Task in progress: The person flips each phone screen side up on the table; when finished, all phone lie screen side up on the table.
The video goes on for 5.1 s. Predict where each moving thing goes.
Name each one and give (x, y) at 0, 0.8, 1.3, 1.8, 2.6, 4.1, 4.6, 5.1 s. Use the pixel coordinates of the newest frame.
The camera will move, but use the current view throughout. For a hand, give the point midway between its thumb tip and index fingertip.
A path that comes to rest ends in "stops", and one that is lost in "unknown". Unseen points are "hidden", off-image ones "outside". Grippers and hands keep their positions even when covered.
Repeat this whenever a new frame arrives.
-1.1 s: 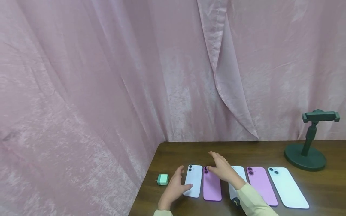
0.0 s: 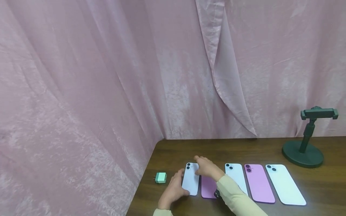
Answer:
left hand: (185, 181) (186, 182) (188, 183) (188, 183) (194, 183) (195, 180) (192, 177) (188, 176)
right hand: (193, 165) (193, 164) (194, 162) (194, 162) (195, 160) (194, 158) (191, 158) (188, 159)

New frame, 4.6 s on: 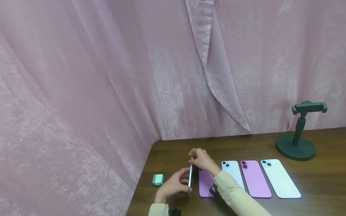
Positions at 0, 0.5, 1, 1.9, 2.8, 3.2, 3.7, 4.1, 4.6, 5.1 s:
left hand: (189, 177) (185, 176) (183, 176) (180, 183) (181, 187) (181, 187) (183, 181) (189, 175) (200, 178) (206, 184)
right hand: (187, 158) (184, 159) (184, 159) (187, 169) (187, 170) (187, 170) (187, 161) (193, 157) (201, 160) (203, 163)

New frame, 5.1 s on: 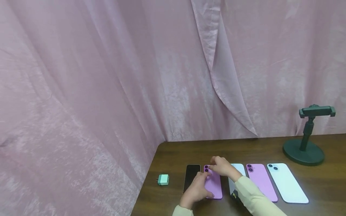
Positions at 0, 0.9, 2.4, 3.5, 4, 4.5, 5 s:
right hand: (208, 165) (208, 165) (212, 159) (209, 162) (208, 163) stops

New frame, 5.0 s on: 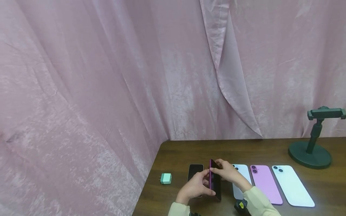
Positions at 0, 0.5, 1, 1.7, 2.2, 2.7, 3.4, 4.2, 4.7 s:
left hand: (213, 180) (211, 183) (209, 183) (206, 178) (207, 178) (209, 180) (207, 174) (223, 171) (234, 177)
right hand: (210, 165) (212, 169) (214, 172) stops

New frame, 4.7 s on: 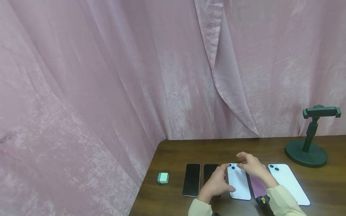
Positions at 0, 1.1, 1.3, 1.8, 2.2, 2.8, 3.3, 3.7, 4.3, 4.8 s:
left hand: (230, 176) (237, 189) (237, 190) (236, 190) (236, 189) (236, 188) (237, 188) (237, 188) (240, 182) (237, 178)

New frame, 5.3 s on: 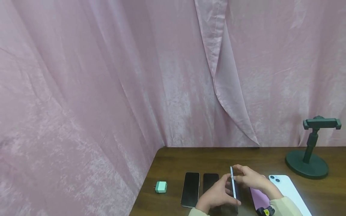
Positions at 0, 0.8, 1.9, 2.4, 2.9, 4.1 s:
left hand: (234, 186) (232, 187) (227, 186) (227, 186) (229, 188) (254, 190)

